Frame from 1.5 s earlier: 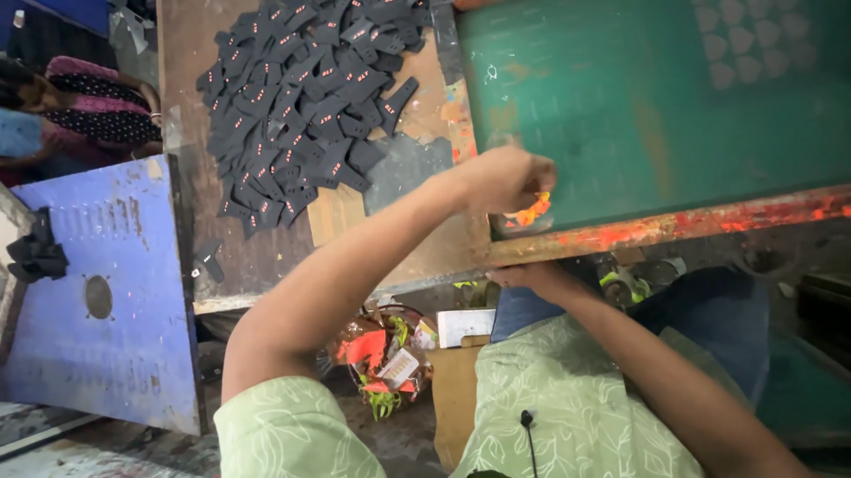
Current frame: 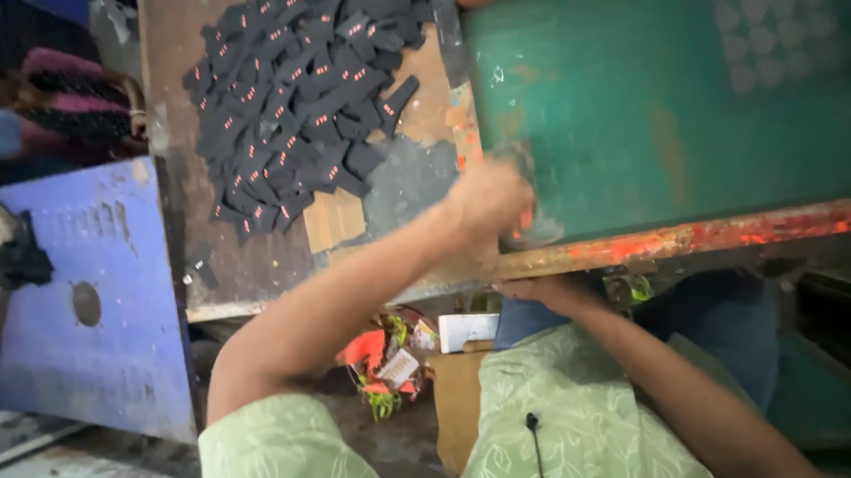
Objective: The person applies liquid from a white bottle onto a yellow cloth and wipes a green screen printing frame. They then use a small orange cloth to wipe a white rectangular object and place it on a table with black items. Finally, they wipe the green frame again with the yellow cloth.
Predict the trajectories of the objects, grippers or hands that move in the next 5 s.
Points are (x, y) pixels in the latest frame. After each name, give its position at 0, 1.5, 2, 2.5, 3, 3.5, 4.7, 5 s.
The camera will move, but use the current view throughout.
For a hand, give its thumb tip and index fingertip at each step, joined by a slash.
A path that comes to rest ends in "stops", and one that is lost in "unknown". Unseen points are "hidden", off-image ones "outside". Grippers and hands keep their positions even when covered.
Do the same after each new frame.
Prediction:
small orange-yellow cloth: (524, 220) (504, 183) (501, 188) (501, 189) (493, 93) (544, 59) (540, 61) (517, 81)
paint-stained white plastic bottle: hidden outside outside outside outside (738, 41) (681, 50) outside
left hand: (518, 207)/(511, 197) (485, 188)/(491, 172) (492, 189)/(497, 181) (491, 196)/(494, 188) (481, 106)/(476, 75) (535, 75)/(532, 34) (530, 79)/(535, 53) (503, 93)/(517, 73)
right hand: (502, 287)/(499, 260) (501, 285)/(489, 282) (620, 128)/(613, 120) outside outside (663, 76)/outside (656, 97)/outside (681, 17)/outside

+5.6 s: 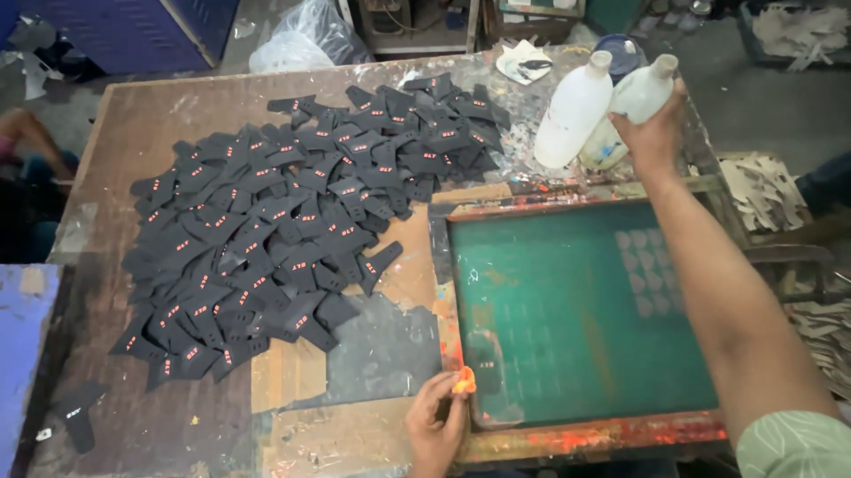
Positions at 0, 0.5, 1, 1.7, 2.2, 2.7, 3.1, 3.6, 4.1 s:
small orange-yellow cloth: (464, 382) (484, 367) outside outside outside outside (812, 375) (463, 379) (510, 357)
green screen printing frame: (598, 316) (639, 328) outside outside outside outside outside (627, 308) (629, 310)
left hand: (462, 390)/(458, 374) (480, 386)/(470, 364) outside outside outside outside (800, 404)/(812, 350) (449, 382)/(449, 361) (495, 370)/(495, 363)
right hand: (613, 121)/(677, 82) outside unknown

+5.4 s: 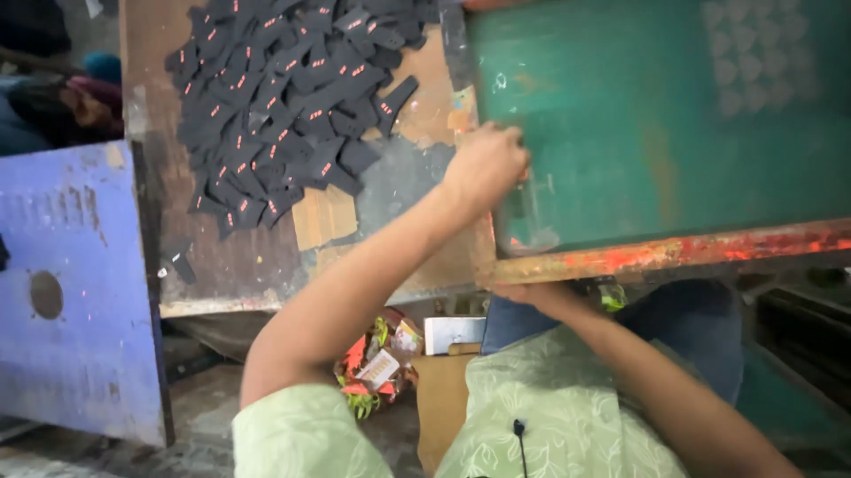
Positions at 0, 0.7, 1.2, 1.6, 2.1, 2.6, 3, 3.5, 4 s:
small orange-yellow cloth: (524, 173) (526, 208) (525, 219) (525, 228) (524, 238) (523, 168) (518, 208) (498, 214) (499, 234)
left hand: (512, 187)/(510, 184) (509, 220)/(510, 218) (520, 219)/(518, 216) (521, 233)/(521, 232) (510, 222)/(509, 221) (506, 179)/(506, 177) (502, 232)/(511, 217) (491, 225)/(489, 215) (493, 242)/(491, 232)
right hand: (495, 280)/(487, 252) (497, 294)/(495, 267) (494, 286)/(492, 258) (495, 285)/(492, 258) (492, 287)/(490, 261) (490, 291)/(489, 273) (486, 291)/(482, 276) (528, 285)/(514, 275) outside

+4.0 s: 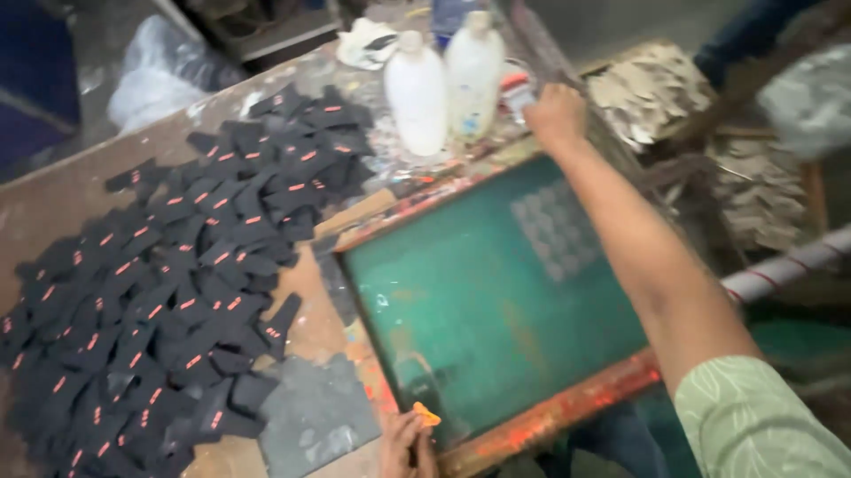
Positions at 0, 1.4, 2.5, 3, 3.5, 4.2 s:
small orange-yellow cloth: (425, 416) (306, 427) (353, 420) (339, 389) (344, 404) (336, 380)
small white squeegee with red blade: (520, 98) (356, 393) (356, 386) stops
left hand: (422, 425)/(417, 419) (300, 439)/(294, 424) (353, 438)/(353, 418) (330, 400)/(333, 381) (343, 409)/(343, 400) (337, 398)/(339, 390)
right hand: (530, 106)/(543, 99) (370, 343)/(384, 329) (365, 332)/(373, 303) (366, 333)/(372, 304) stops

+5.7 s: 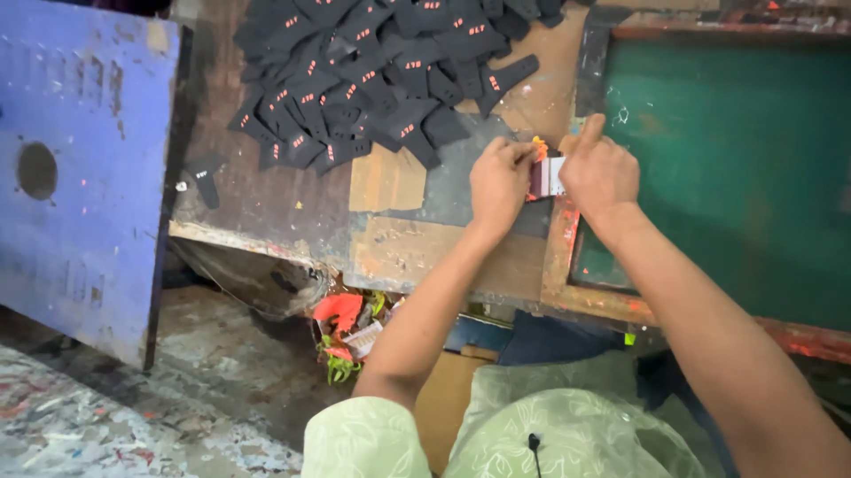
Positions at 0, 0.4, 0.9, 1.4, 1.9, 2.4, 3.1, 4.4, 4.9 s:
small orange-yellow cloth: (537, 147) (538, 147) (541, 150) (532, 178) (531, 174) (538, 151) (530, 180) (530, 172) (535, 152)
left hand: (529, 160)/(531, 153) (528, 158)/(531, 151) (530, 165)/(534, 160) (527, 183)/(532, 177) (526, 177)/(531, 171) (529, 163)/(532, 157) (527, 178)/(529, 177) (526, 181)/(529, 172) (529, 163)/(532, 158)

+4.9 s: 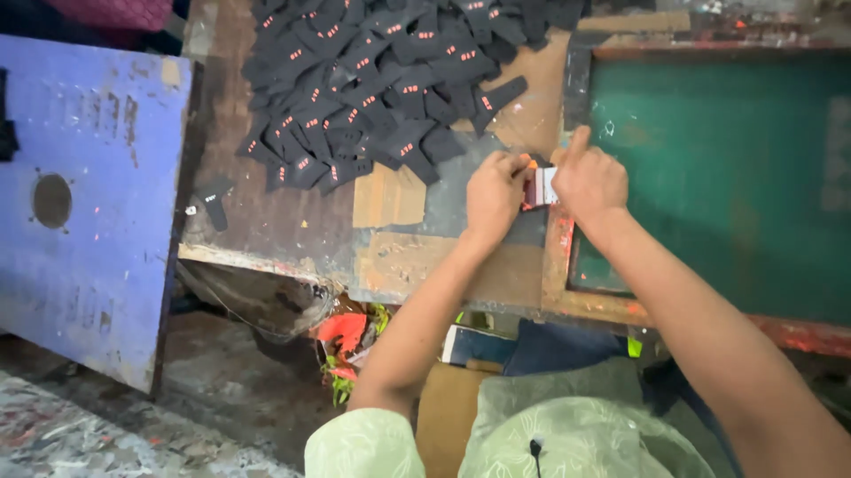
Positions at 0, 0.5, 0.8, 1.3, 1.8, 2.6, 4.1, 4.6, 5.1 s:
small orange-yellow cloth: (528, 166) (524, 186) (526, 171) (526, 189) (525, 179) (531, 164) (531, 171) (531, 180) (529, 199)
small white squeegee with red blade: (543, 187) (539, 189) (547, 182) (548, 180) (547, 182) (556, 173) (548, 189) (547, 186) (544, 184)
left hand: (523, 177)/(525, 172) (524, 196)/(528, 186) (519, 180)/(524, 165) (530, 194)/(530, 187) (525, 187)/(526, 188) (533, 176)/(534, 169) (526, 177)/(527, 178) (528, 185)/(528, 178) (526, 197)/(528, 190)

